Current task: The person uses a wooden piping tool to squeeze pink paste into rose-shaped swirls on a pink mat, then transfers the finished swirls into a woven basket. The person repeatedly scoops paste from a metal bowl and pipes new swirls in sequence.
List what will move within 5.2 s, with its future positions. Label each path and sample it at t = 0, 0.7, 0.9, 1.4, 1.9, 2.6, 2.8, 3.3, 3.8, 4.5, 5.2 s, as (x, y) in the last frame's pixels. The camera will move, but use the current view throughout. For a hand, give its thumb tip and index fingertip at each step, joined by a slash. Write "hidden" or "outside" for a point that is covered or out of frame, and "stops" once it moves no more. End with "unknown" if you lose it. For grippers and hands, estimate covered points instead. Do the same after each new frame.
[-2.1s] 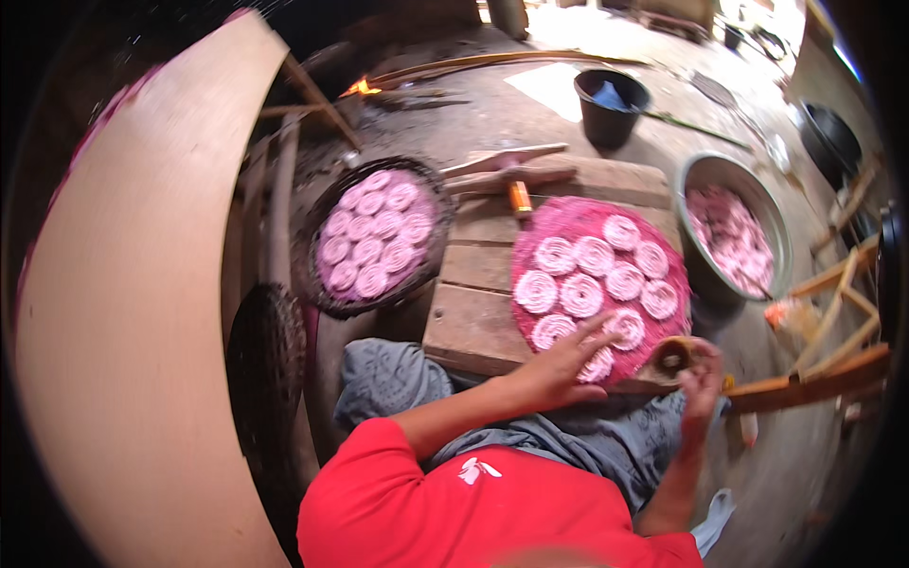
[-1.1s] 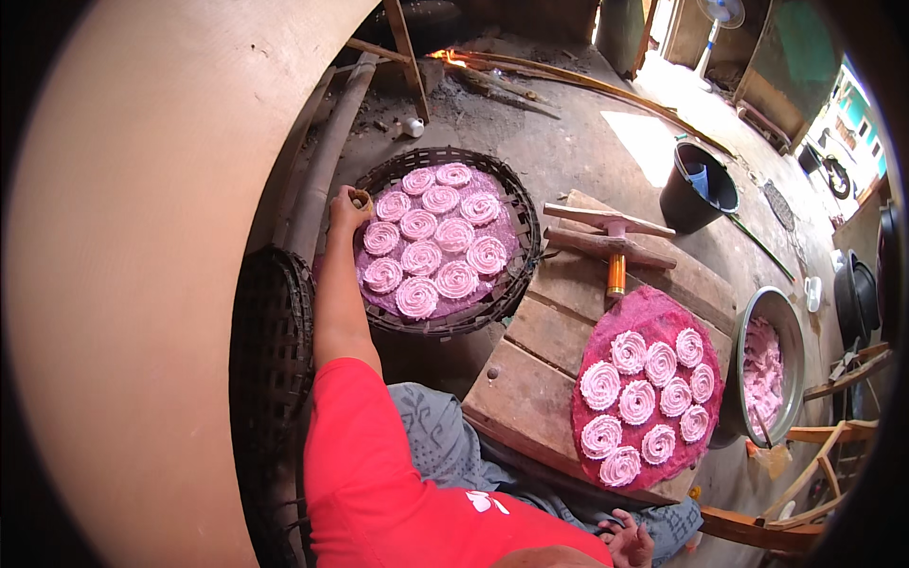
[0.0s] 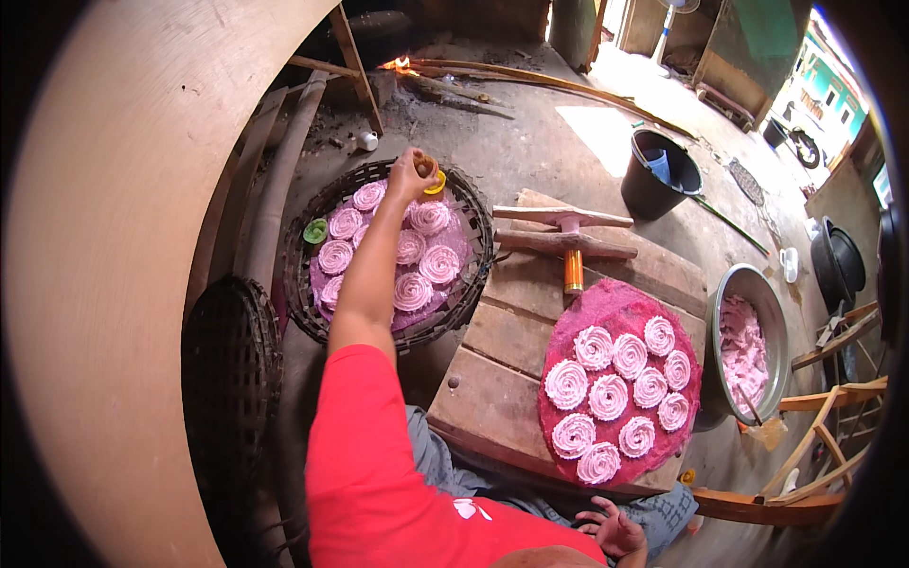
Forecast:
brown fluted mold cup: (425, 166) (449, 289) (448, 296) (505, 410) stops
red-orange mold cup: hidden hidden hidden (445, 305) (447, 293) (422, 311) stops
round woven bamboo tray: (236, 369) (236, 369) (236, 369) (236, 369) (236, 369) (236, 369) (236, 369) (236, 369) (250, 369) (372, 233) (384, 247)
left hand: (439, 181)/(419, 155) (447, 308)/(450, 270) (450, 310)/(445, 270) (507, 424)/(517, 381) (438, 306)/(452, 274) (419, 326)/(412, 294) (423, 326)/(415, 290) (217, 362)/(198, 363) (214, 371)/(204, 382) (396, 226)/(374, 226) (405, 246)/(388, 247)

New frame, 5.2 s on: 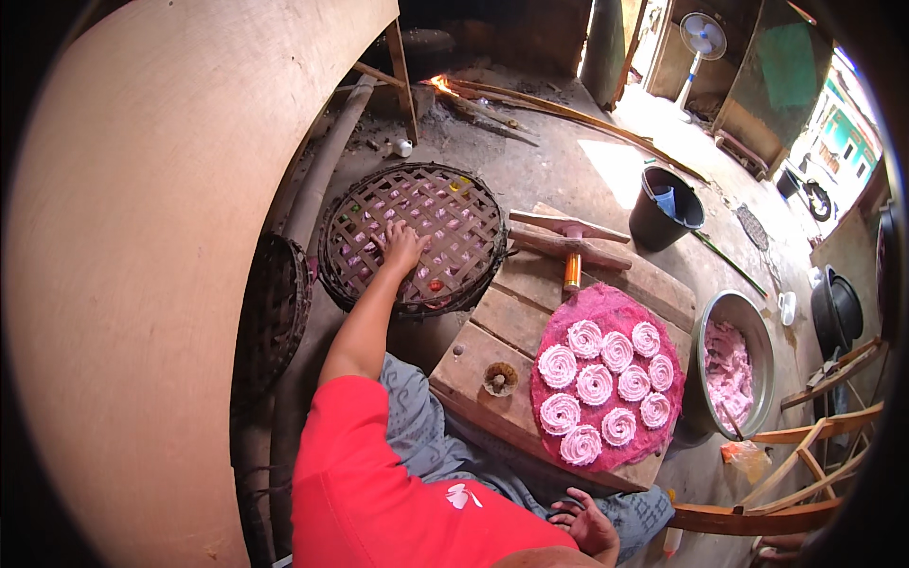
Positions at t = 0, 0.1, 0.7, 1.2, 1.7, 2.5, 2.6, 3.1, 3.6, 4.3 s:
dark pink mat with rose swirls: (606, 378) (606, 378) (606, 378) (602, 383) (604, 383) (569, 286) (515, 244) (409, 209) (408, 211) (418, 220)
left hand: (428, 239)/(413, 238) (429, 238)/(414, 238) (446, 228)/(429, 221) (539, 339)/(530, 334) (547, 337)/(538, 337) (485, 227)/(483, 229) (434, 181)/(432, 185) (346, 171)/(346, 171) (357, 174)/(353, 166) (524, 213)/(531, 230)
right hand: (592, 507)/(571, 490) (593, 508)/(571, 491) (606, 516)/(598, 500) (674, 408)/(674, 409) (670, 384)/(677, 385) (682, 270)/(679, 268) (632, 231)/(630, 229) (480, 199)/(482, 202) (489, 227)/(491, 220) (649, 452)/(644, 447)

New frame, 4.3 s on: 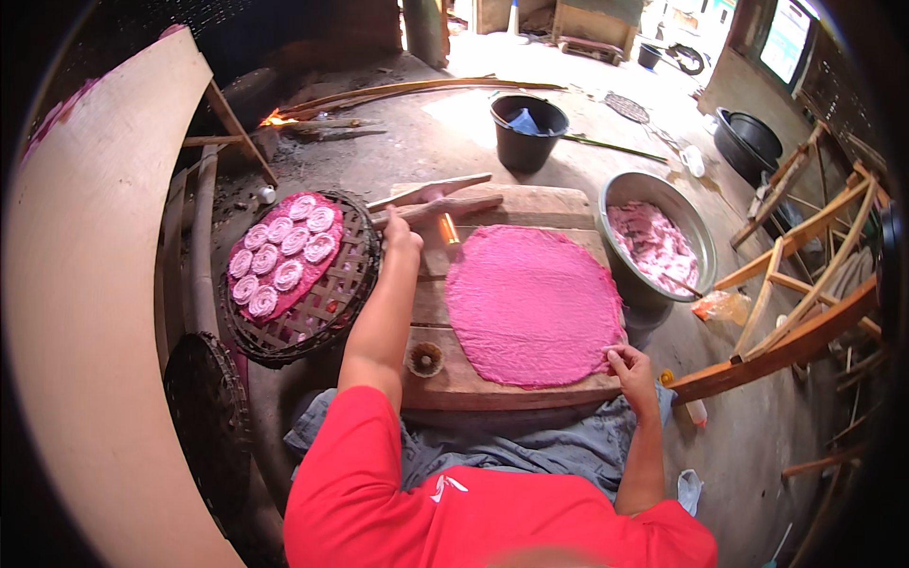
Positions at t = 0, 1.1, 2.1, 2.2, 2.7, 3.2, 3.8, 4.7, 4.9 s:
wooden press handle with orange barrel: (440, 210) (545, 323) (519, 312) (523, 320) (539, 325) (546, 319) (526, 309) (566, 331) (575, 323)
wooden press handle with plunger: (432, 190) (598, 286) (544, 278) (548, 288) (558, 301) (554, 286) (545, 285) (581, 309) (590, 302)
left hand: (385, 201)/(401, 212) (437, 153)/(532, 150) (408, 216)/(444, 213) (421, 217)/(453, 214) (439, 228)/(468, 231) (438, 230)/(454, 233) (414, 204)/(445, 211) (470, 230)/(494, 238) (485, 223)/(505, 233)
right hand: (610, 354)/(604, 351) (653, 315)/(573, 378) (588, 298)/(564, 337) (600, 300)/(576, 310) (604, 322)/(595, 358) (549, 328)/(535, 326) (581, 293)/(547, 317) (619, 319)/(618, 371) (623, 313)/(628, 361)

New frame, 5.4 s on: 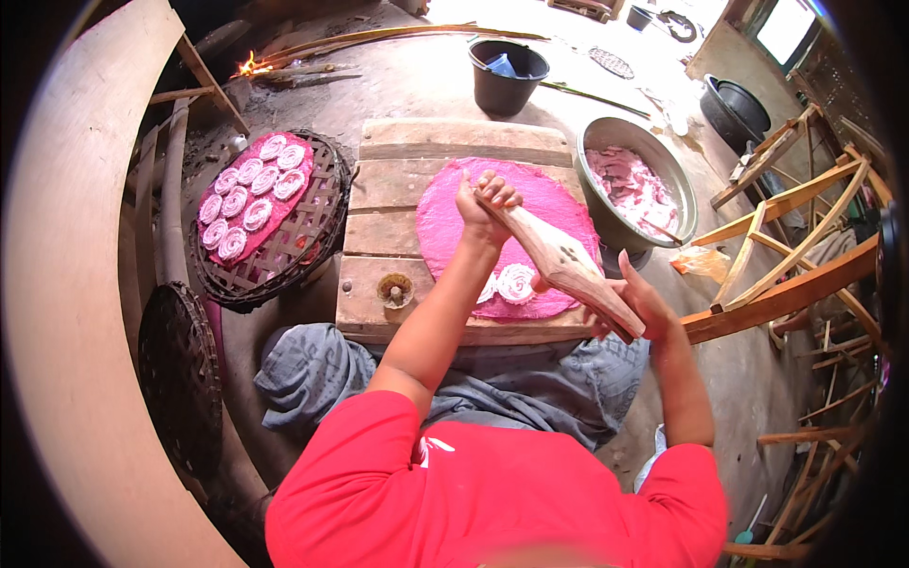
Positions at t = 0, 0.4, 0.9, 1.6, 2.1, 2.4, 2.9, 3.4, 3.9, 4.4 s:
wooden press handle with orange barrel: (554, 280) (557, 284) (541, 281) (473, 358) (514, 280) (479, 228) (426, 75) (460, 110) (449, 120) (448, 124)
wooden press handle with plunger: (562, 257) (562, 255) (549, 257) (482, 331) (583, 273) (609, 241) (509, 126) (493, 164) stops
wooden spatula: (662, 230) (662, 230) (662, 230) (662, 230) (662, 230) (662, 230) (662, 230) (649, 215) (647, 219) (648, 226)
left hand: (466, 169)/(479, 185) (453, 164)/(460, 183) (429, 144)/(436, 173) (508, 360)/(522, 334) (525, 318)/(534, 308) (471, 259)/(482, 255) (453, 102)/(447, 86) (490, 123)/(477, 104) (474, 134)/(469, 117) (477, 139)/(472, 123)
right hand: (614, 257)/(583, 296) (572, 277)/(543, 289) (535, 279)/(528, 259) (557, 333)/(548, 343) (496, 354)/(454, 308) (602, 161)/(610, 130) (608, 157)/(582, 157) (657, 215)/(657, 218) (652, 227)/(651, 229) (653, 234)/(652, 235)

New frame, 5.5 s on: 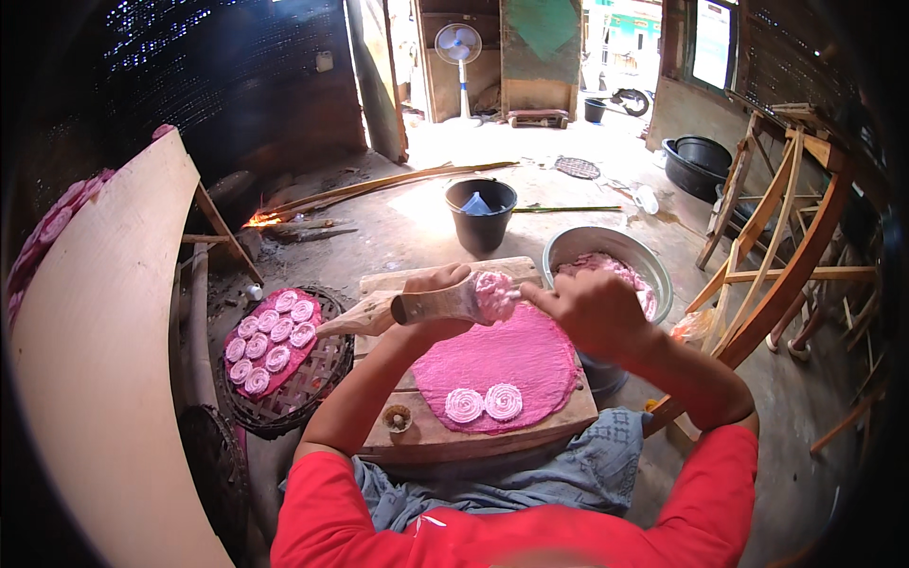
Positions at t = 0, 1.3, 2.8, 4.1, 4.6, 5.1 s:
wooden press handle with orange barrel: (469, 300) (420, 316) (335, 306) (269, 368) (265, 344) (392, 362)
wooden press handle with plunger: (366, 315) (321, 334) hidden (344, 379) (385, 401) (560, 392)
wooden spatula: (514, 294) (477, 308) (614, 302) (628, 371) stops
metal bowl of pink paste: (608, 277) (608, 277) (608, 277) (622, 320) (622, 328) (622, 328)
left hand: (478, 308)/(466, 286) (432, 311)/(415, 295) (350, 305)/(337, 290) (310, 368)/(262, 327) (287, 355)/(290, 339) (408, 362)/(408, 349)
right hand: (555, 298)/(534, 287) (526, 311)/(497, 296) (635, 297)/(632, 292) (618, 378)/(622, 381) (591, 393)/(580, 394) (576, 373)/(527, 378)

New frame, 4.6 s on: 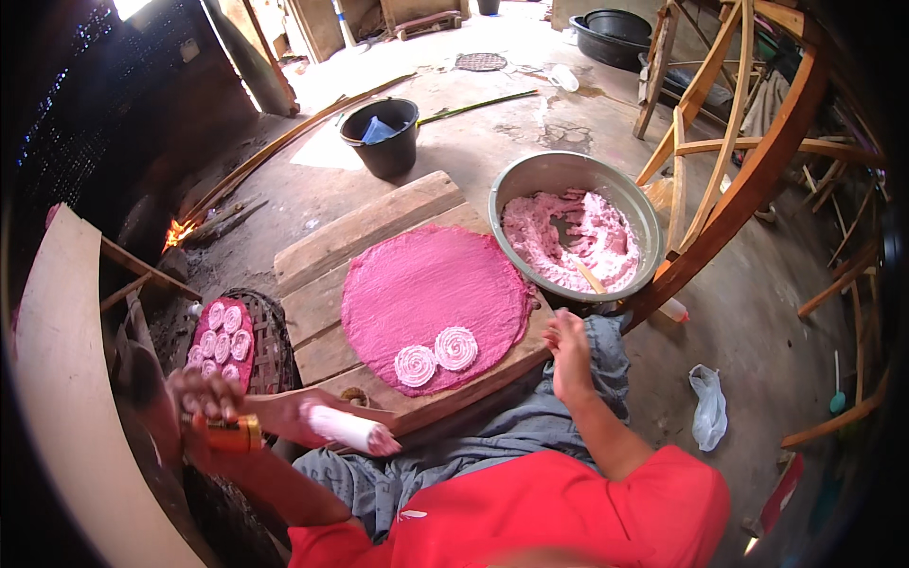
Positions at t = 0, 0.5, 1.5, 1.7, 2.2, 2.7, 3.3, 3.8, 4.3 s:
wooden press handle with orange barrel: (178, 419) (319, 355) (429, 387) (403, 352) (475, 270) (511, 241) (449, 364) (420, 328) (373, 305)
wooden press handle with plunger: (315, 419) (509, 341) (491, 310) (427, 286) (505, 220) (551, 214) (492, 298) (429, 269) (382, 254)
left hand: (200, 419)/(197, 398) (335, 348)/(329, 334) (369, 411)/(344, 286) (221, 257)/(278, 166) (305, 383)/(289, 362) (271, 449)/(264, 458) (255, 366)/(262, 304) (199, 264)/(280, 167) (274, 248)/(297, 219)
right hand: (552, 314)/(540, 315) (521, 317)/(467, 330) (518, 342)/(442, 406) (522, 301)/(443, 368) (570, 272)/(474, 316) (606, 267)/(502, 289) (543, 303)/(460, 352) (520, 259)/(450, 318) (423, 252)/(422, 311)

